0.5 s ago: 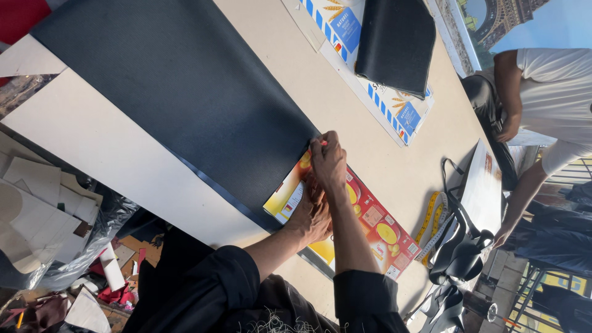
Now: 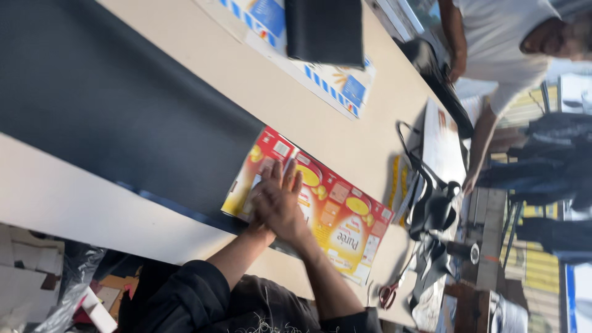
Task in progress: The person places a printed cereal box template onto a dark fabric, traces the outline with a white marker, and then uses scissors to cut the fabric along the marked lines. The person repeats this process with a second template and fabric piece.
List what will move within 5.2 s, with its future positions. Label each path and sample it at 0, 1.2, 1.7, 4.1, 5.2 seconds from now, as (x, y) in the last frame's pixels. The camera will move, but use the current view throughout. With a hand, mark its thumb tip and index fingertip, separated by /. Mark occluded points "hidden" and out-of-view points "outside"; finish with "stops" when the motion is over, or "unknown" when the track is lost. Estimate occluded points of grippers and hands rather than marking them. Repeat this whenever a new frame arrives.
red and yellow printed cardboard template: (310, 205) (310, 205) (310, 205) hidden (430, 181)
small white chalk piece: hidden (394, 221) (375, 235) (393, 258) (393, 258)
left hand: (307, 198)/(305, 158) (297, 210)/(311, 181) (356, 261)/(372, 230) unknown
right hand: (259, 191)/(262, 194) (395, 228)/(400, 217) (383, 236)/(383, 228) (380, 292)/(387, 294) (375, 291)/(382, 295)

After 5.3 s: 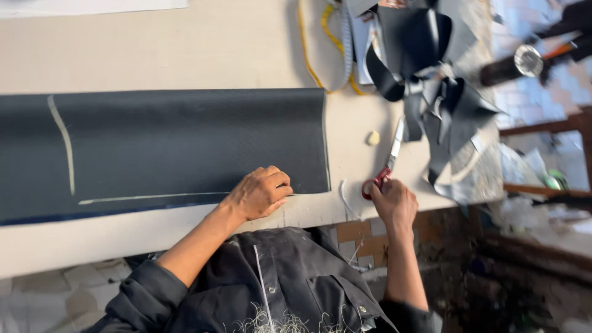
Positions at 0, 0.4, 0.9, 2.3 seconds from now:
red-handled scissors: (388, 166) (393, 180) (340, 234) (332, 204)
left hand: (282, 195)/(283, 191) (285, 187)/(281, 195) (290, 188)/(290, 191) (312, 135)/(318, 100)
right hand: (372, 190)/(385, 192) (392, 196)/(383, 197) (344, 265)/(347, 276) (323, 224)/(329, 238)

